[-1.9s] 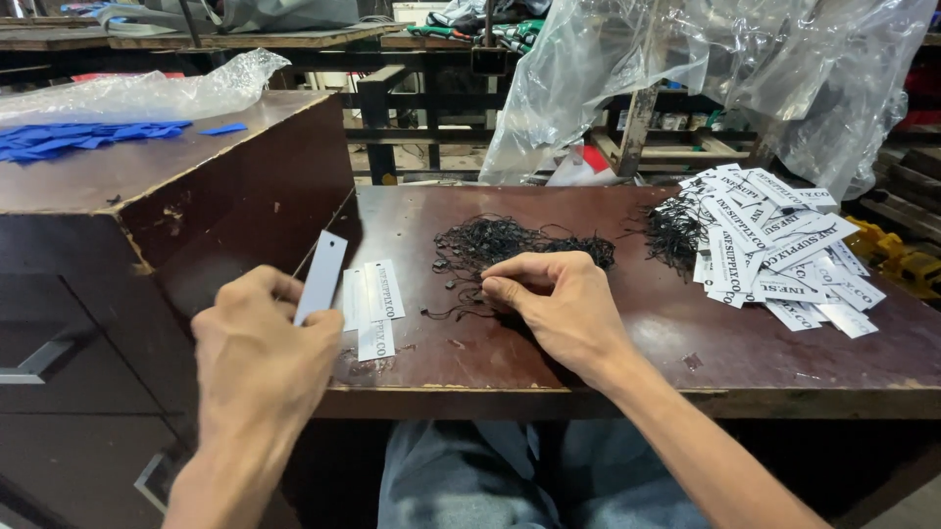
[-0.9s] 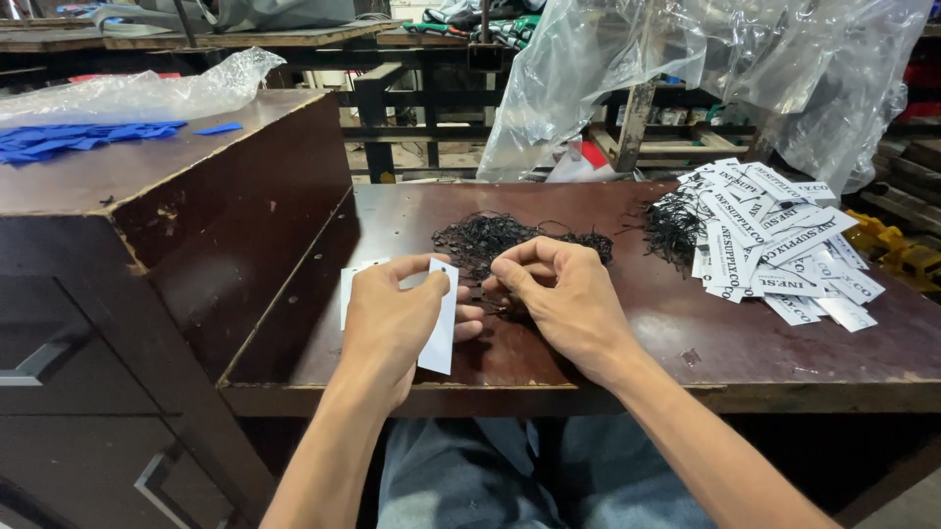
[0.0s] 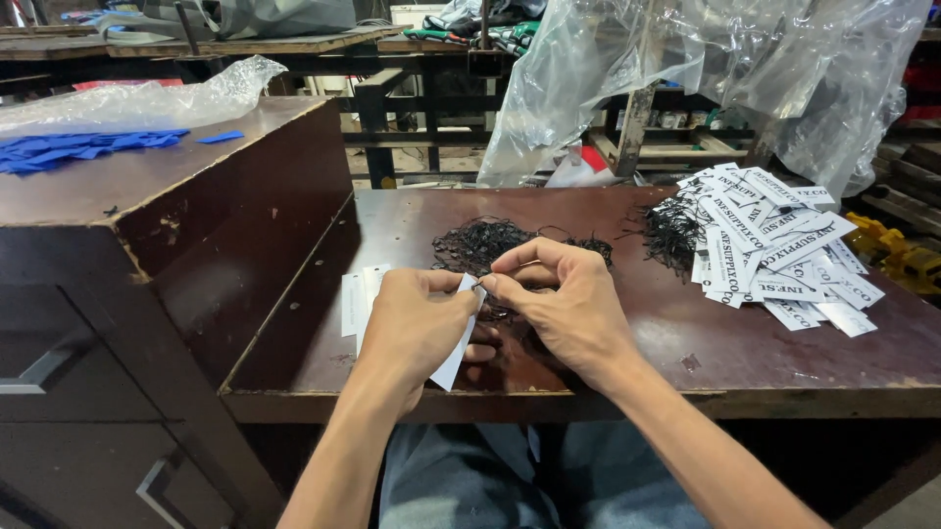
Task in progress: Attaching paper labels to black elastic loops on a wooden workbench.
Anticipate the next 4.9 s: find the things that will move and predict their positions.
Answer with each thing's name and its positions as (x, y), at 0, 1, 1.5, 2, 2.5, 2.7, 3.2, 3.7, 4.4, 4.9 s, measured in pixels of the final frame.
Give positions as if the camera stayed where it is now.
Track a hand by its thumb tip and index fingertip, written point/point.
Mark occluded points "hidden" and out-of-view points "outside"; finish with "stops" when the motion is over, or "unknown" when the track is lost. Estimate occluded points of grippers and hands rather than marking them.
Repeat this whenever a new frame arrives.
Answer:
white printed paper label: (456, 335) (463, 341) (476, 328) (473, 329) (473, 329) (470, 329) (467, 331) (483, 330) (463, 307) (436, 284)
black elastic loop string: (479, 284) (484, 286) (485, 281) (483, 281) (482, 279) (480, 280) (480, 281) (486, 283) (439, 263) (407, 244)
left hand: (488, 312)/(496, 295) (485, 290)/(491, 286) (470, 281)/(485, 288) (471, 287)/(479, 285) (469, 286)/(478, 282) (467, 285)/(478, 284) (464, 281)/(475, 280) (476, 285)/(478, 287) (440, 264)/(434, 255) (413, 246)/(405, 241)
right hand: (490, 282)/(492, 269) (485, 282)/(493, 267) (486, 290)/(491, 277) (481, 289)/(488, 277) (482, 291)/(483, 281) (485, 295)/(479, 287) (486, 293)/(477, 289) (481, 290)/(477, 282) (482, 284)/(479, 276) (460, 320)/(458, 305)

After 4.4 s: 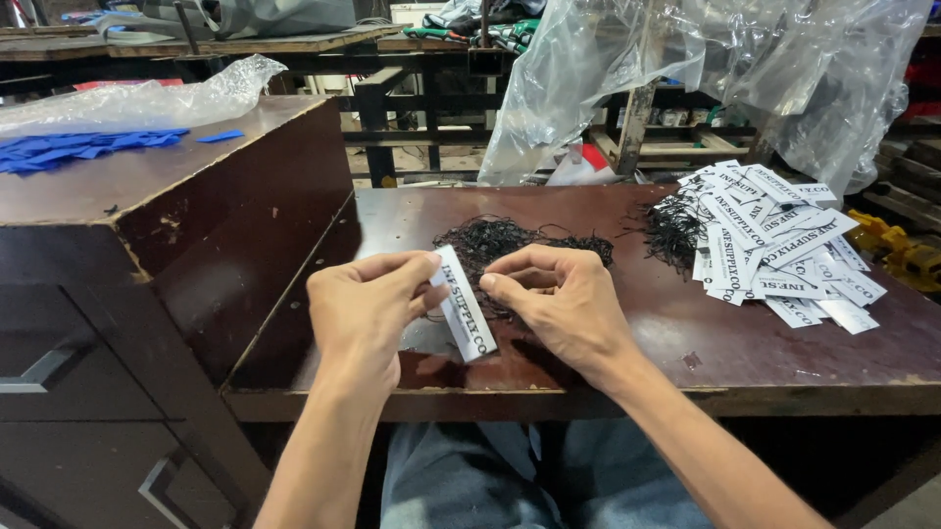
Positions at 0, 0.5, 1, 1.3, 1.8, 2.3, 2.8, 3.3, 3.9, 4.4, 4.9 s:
white printed paper label: (463, 304) (437, 282) (452, 270) (478, 254) (527, 223) (658, 185) (794, 173) (744, 167) (797, 160) (766, 192) (758, 194)
black elastic loop string: (440, 260) (407, 241) (393, 244) (396, 241) (421, 237) (615, 184) (741, 162) (700, 161) hidden hidden hidden
left hand: (440, 261)/(434, 252) (413, 243)/(405, 238) (379, 257)/(372, 252) (360, 266)/(349, 260) (353, 274)/(348, 281) (451, 298)/(449, 292) (406, 313)/(402, 300) (656, 250)/(608, 207) (734, 247)/(713, 256) (511, 256)/(519, 229) (373, 324)/(367, 309)
right hand: (483, 281)/(479, 273) (460, 317)/(458, 302) (495, 281)/(487, 264) (521, 268)/(517, 249) (565, 245)/(565, 230) (696, 215)/(701, 193) (836, 192)/(841, 183) (786, 194)/(786, 184) (839, 175)/(839, 170) (801, 198)/(813, 208) (676, 225)/(684, 222)

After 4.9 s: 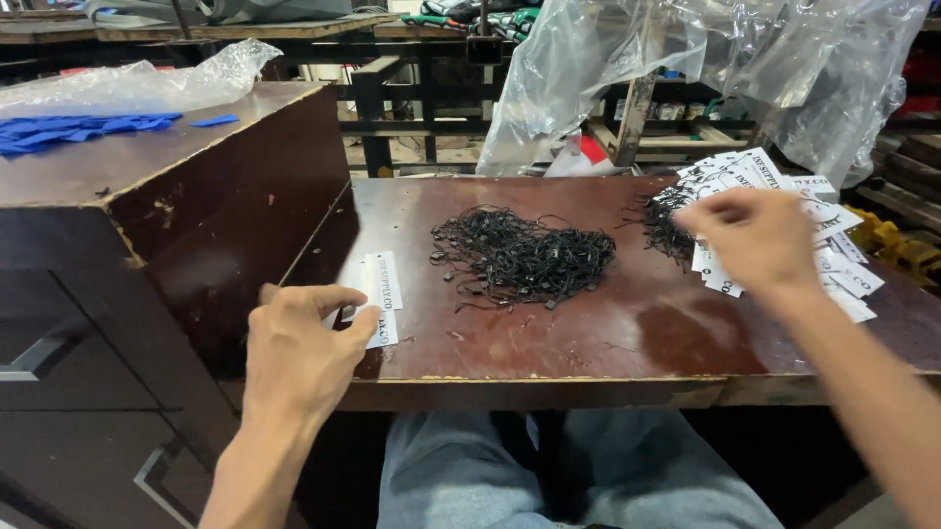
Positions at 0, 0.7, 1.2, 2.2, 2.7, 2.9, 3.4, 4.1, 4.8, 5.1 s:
black elastic loop string: hidden hidden hidden hidden (504, 255) (504, 264) (443, 260) (419, 295) (502, 277) (515, 266)
tangled pile of black loops: (522, 259) (482, 258) (488, 253) (497, 245) (485, 229) (485, 229) (483, 248) (488, 247) (488, 234) (488, 234)
left hand: (371, 312)/(365, 297) (355, 304)/(352, 293) (437, 269)/(438, 260) (495, 269)/(502, 260) (501, 236)/(512, 258) (504, 252)/(508, 263) (438, 251)/(445, 256) (409, 244)/(413, 234) (497, 295)/(509, 287) (507, 303)/(519, 299)
right hand: (676, 215)/(683, 213) (542, 235)/(532, 226) (535, 244)/(542, 237) (530, 252)/(529, 246) (496, 265)/(494, 261) (478, 280)/(477, 278) (495, 287)/(484, 269) (528, 263)/(517, 244) (497, 222)/(489, 228) (521, 197)/(513, 202)

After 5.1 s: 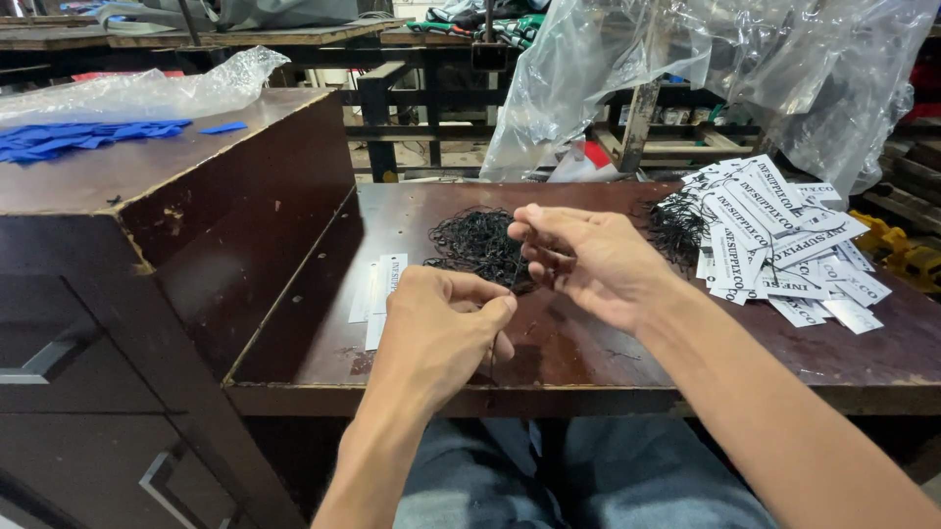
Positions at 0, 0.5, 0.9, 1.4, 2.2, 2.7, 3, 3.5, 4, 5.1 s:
white printed paper label: (375, 329) (375, 329) (392, 338) (348, 359) (381, 311) (447, 262) (473, 271) (492, 282) (498, 277) (515, 320)
black elastic loop string: (519, 275) (531, 322) (532, 326) (531, 329) (532, 329) (530, 333) (531, 334) (528, 335) (526, 328) (522, 318)
left hand: (511, 313)/(523, 308) (397, 283)/(374, 254) (405, 294)/(388, 266) (398, 415)/(381, 350) (409, 302)/(421, 285) (400, 279)/(391, 228) (434, 293)/(435, 273) (486, 303)/(485, 280) (495, 299)/(502, 274) (502, 278)/(504, 269)
right hand: (525, 205)/(517, 210) (525, 231)/(531, 223) (522, 254)/(524, 243) (526, 257)/(525, 253) (518, 260)/(517, 261) (520, 265)/(520, 252) (518, 266)/(515, 258) (499, 282)/(502, 265) (508, 277)/(517, 256) (503, 275)/(507, 258)

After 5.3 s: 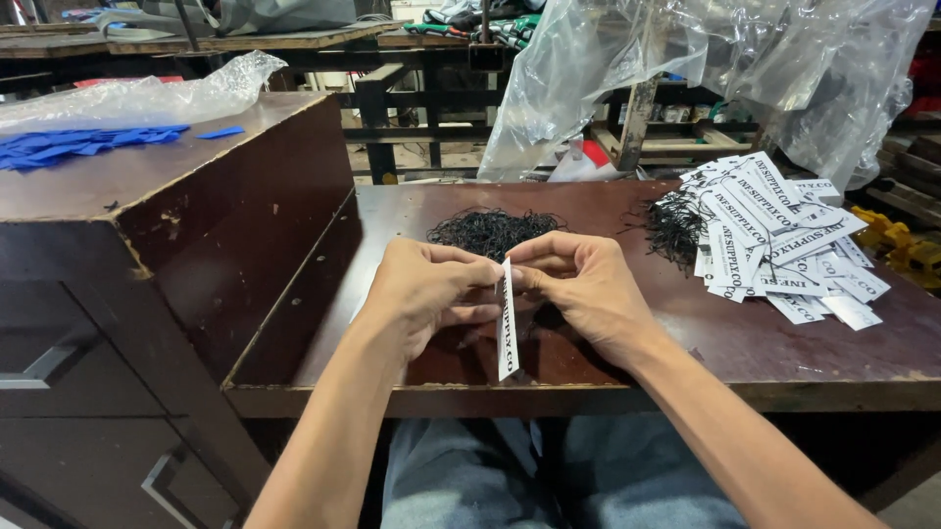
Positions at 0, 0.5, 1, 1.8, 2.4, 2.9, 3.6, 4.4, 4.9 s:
white printed paper label: (507, 320) (508, 318) (478, 266) (473, 250) (497, 235) (504, 232) (531, 217) (777, 170) (768, 191)
black elastic loop string: (520, 316) (494, 266) (515, 336) (404, 228) (402, 244) (406, 241) (512, 201) hidden hidden
left hand: (501, 277)/(500, 269) (492, 275)/(492, 262) (445, 231)/(441, 233) (380, 245)/(374, 239) (353, 279)/(344, 271) (346, 276)/(347, 284) (441, 320)/(447, 325) (389, 263)/(383, 255) (380, 266)/(389, 267)
right hand: (499, 274)/(503, 257) (495, 272)/(501, 258) (486, 284)/(494, 266) (498, 279)/(503, 253) (522, 262)/(528, 242) (523, 259)/(528, 244) (543, 240)/(553, 235) (796, 185)/(811, 177) (796, 199)/(808, 189)

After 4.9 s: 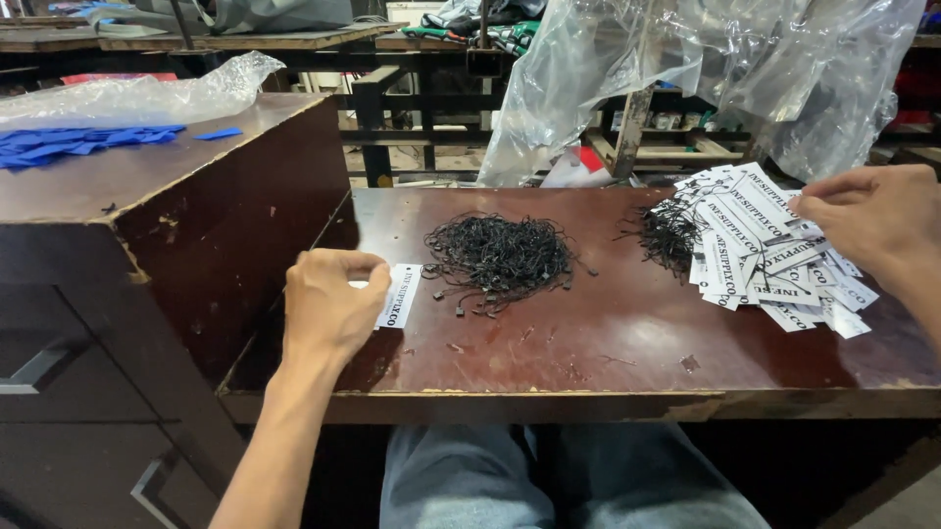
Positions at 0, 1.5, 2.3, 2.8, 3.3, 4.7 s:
tangled pile of black loops: (498, 260) (490, 276) (479, 263) (493, 269) (479, 238) (500, 255)
left hand: (381, 267)/(389, 268) (417, 277)/(422, 266) (450, 302)/(456, 288) (435, 304)/(435, 288) (535, 292)/(534, 242) (475, 284)/(486, 269)
right hand: (790, 207)/(802, 197) (553, 267)/(537, 251) (487, 335)/(486, 338) (556, 242)/(546, 256) (523, 231)/(514, 250) (594, 178)/(586, 177)

